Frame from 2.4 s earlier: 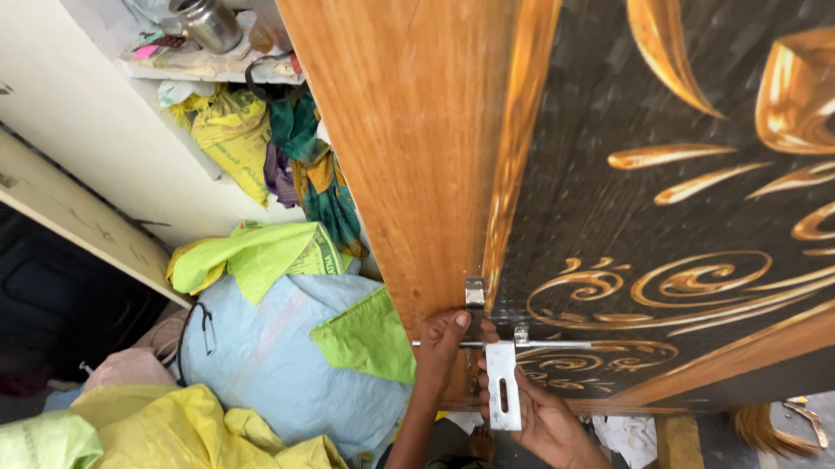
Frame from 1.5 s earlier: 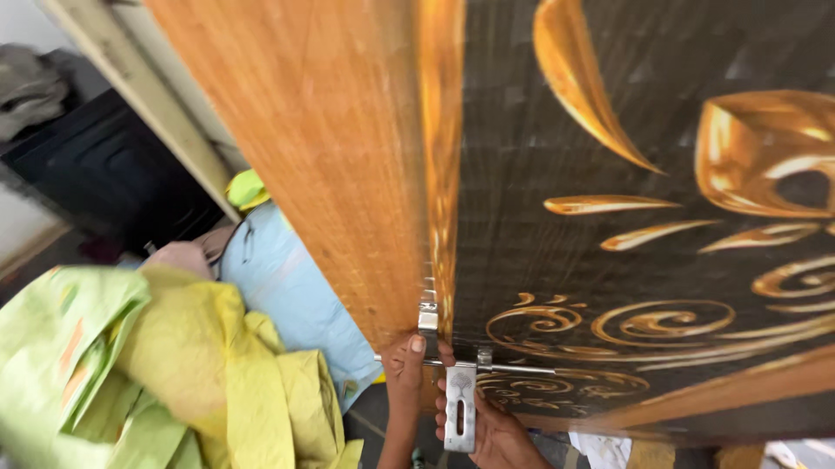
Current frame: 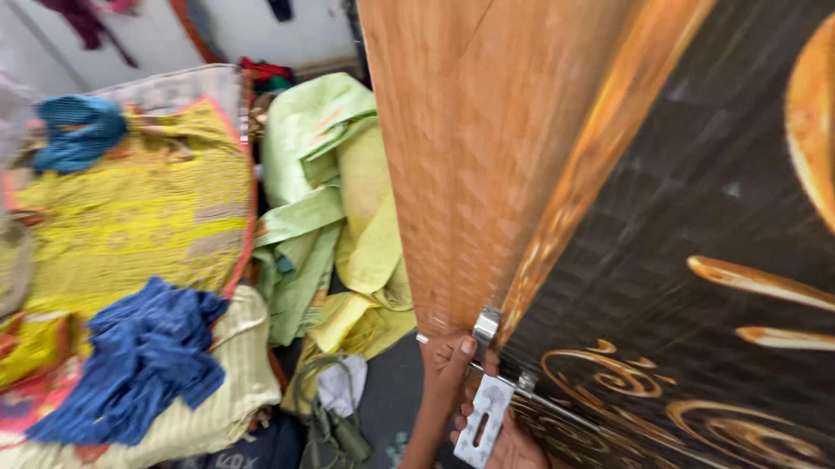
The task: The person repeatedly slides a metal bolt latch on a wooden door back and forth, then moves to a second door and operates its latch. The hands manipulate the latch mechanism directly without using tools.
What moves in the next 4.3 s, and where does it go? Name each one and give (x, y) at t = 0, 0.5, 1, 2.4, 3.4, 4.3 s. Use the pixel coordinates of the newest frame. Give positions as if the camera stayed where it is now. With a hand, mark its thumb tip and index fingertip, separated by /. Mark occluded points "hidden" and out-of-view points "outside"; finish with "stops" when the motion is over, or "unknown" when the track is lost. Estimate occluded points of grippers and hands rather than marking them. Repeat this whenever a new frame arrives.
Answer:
wooden door with black and gold panel: (600, 221) (565, 232) (553, 263) (551, 365) (532, 363) (584, 352)
metal sliding bolt with slotted hasp: (489, 405) (476, 436) (466, 467) outside outside outside
left hand: (469, 336)/(489, 357) (451, 367)/(475, 384) (424, 398)/(450, 404) outside outside outside
right hand: (510, 408)/(474, 390) (499, 433)/(470, 400) (486, 464)/(449, 444) outside outside outside

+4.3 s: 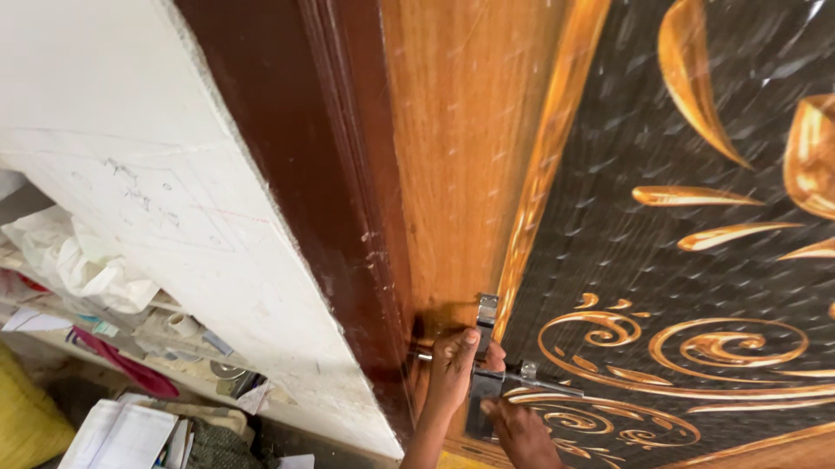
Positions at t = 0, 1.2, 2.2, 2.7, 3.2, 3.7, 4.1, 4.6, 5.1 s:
wooden door with black and gold panel: (613, 228) (599, 233) (621, 246) (616, 244) (610, 248) (613, 250) (614, 263) (598, 242) (578, 236)
metal sliding bolt with slotted hasp: (485, 391) (473, 395) (474, 397) (484, 395) (503, 402) (505, 401) (506, 403) (509, 396) (509, 407)
right hand: (486, 407)/(494, 408) (461, 401)/(463, 421) (474, 377)/(463, 400) (496, 373)/(469, 401) (524, 371)/(485, 398) (560, 378)/(487, 383) (566, 383)/(496, 386) (558, 355)/(491, 387) (538, 359)/(489, 403)

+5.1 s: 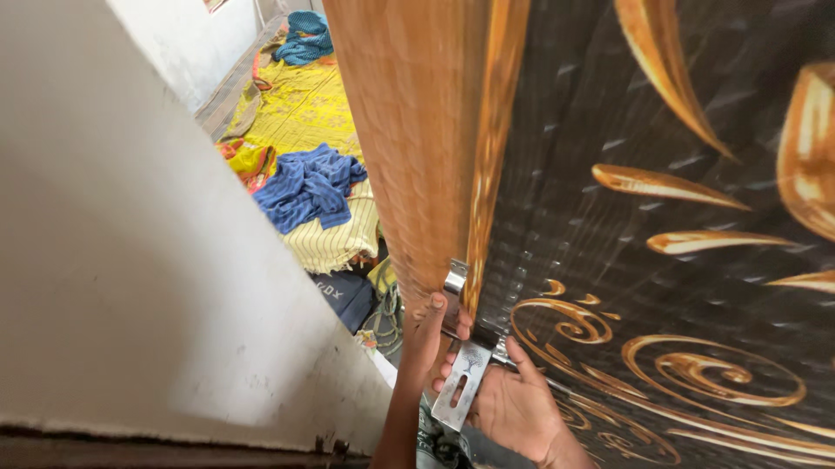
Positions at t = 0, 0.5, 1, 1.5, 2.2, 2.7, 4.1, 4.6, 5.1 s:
wooden door with black and gold panel: (594, 221) (627, 197) (697, 168) (753, 178) outside outside outside outside outside
metal sliding bolt with slotted hasp: (466, 371) (482, 338) (531, 285) (574, 241) (632, 231) (663, 232) (688, 227) (693, 229) (678, 237)
left hand: (439, 293)/(461, 316) (464, 269)/(485, 298) (532, 229)/(537, 264) (585, 189)/(589, 220) (659, 176)/(655, 207) (705, 180)/(695, 210) (747, 176)/(725, 209) (751, 178)/(732, 210) (734, 176)/(711, 206)
right hand: (510, 336)/(447, 361) (526, 315)/(471, 317) (574, 270)/(536, 253) (619, 238)/(563, 230) (672, 235)/(629, 215) (690, 244)/(658, 222) (719, 240)/(689, 217) (723, 243)/(690, 219) (708, 249)/(672, 226)

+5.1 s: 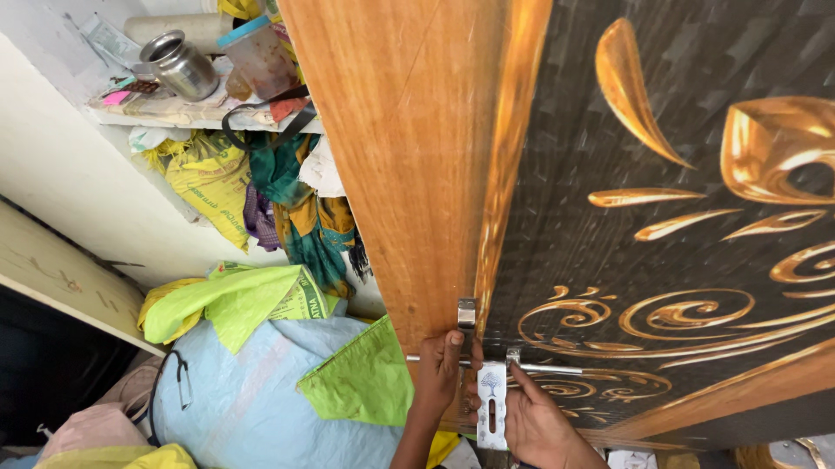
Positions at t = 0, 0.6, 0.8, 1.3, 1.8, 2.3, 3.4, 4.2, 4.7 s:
wooden door with black and gold panel: (574, 215) (563, 233) (561, 221) (539, 233) (552, 297) (521, 306) outside outside outside
metal sliding bolt with slotted hasp: (492, 391) (501, 423) (510, 437) (526, 465) outside outside outside outside outside
left hand: (457, 329)/(476, 356) (456, 363)/(480, 384) (461, 374)/(486, 395) (470, 415)/(501, 427) outside outside outside outside unknown
right hand: (514, 365)/(472, 392) (519, 391)/(480, 428) (528, 394)/(490, 438) (534, 414)/outside outside outside outside outside outside

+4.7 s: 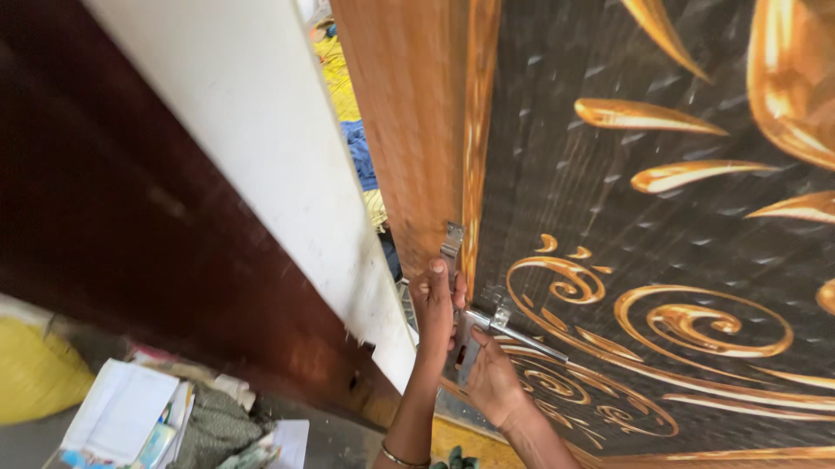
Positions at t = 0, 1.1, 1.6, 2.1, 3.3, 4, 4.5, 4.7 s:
wooden door with black and gold panel: (594, 221) (603, 210) (606, 211) (613, 208) (604, 209) (595, 201) (605, 202) (608, 207)
metal sliding bolt with slotted hasp: (468, 337) (474, 345) (468, 346) (467, 340) (458, 343) (452, 328) (467, 339) (467, 340)
right hand: (475, 330)/(453, 327) (479, 347)/(469, 341) (464, 350)/(463, 381) (456, 350)/(459, 366) (451, 347)/(441, 351) (435, 322)/(425, 339) (463, 331)/(449, 342) (470, 334)/(447, 339)

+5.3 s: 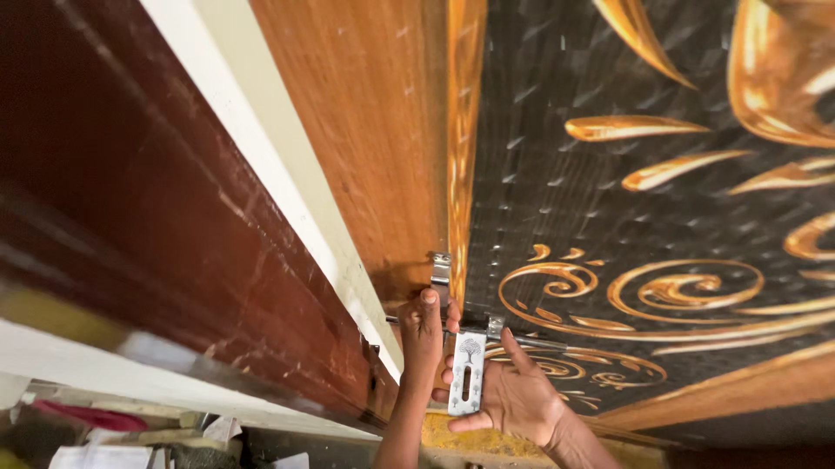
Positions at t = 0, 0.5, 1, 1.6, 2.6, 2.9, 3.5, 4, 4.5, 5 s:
wooden door with black and gold panel: (568, 208) (544, 195) (540, 185) (587, 120) (684, 90) (717, 92) (738, 120) (784, 130) stops
metal sliding bolt with slotted hasp: (467, 362) (467, 354) (468, 357) (488, 272) (535, 197) (553, 197) (569, 183) (593, 170) stops
left hand: (428, 291)/(452, 312) (422, 290)/(448, 316) (420, 293)/(447, 313) (465, 211)/(484, 237) (489, 114)/(548, 160) (512, 113)/(563, 158) (551, 111)/(586, 159) (590, 110)/(620, 157) stops
right hand: (507, 328)/(445, 363) (502, 320)/(446, 360) (509, 314)/(445, 360) (531, 250)/(473, 268) (577, 189)/(521, 192) (598, 191)/(546, 188) (602, 187)/(557, 177) (620, 179)/(581, 164) (622, 177)/(585, 163) (623, 184)/(582, 172)

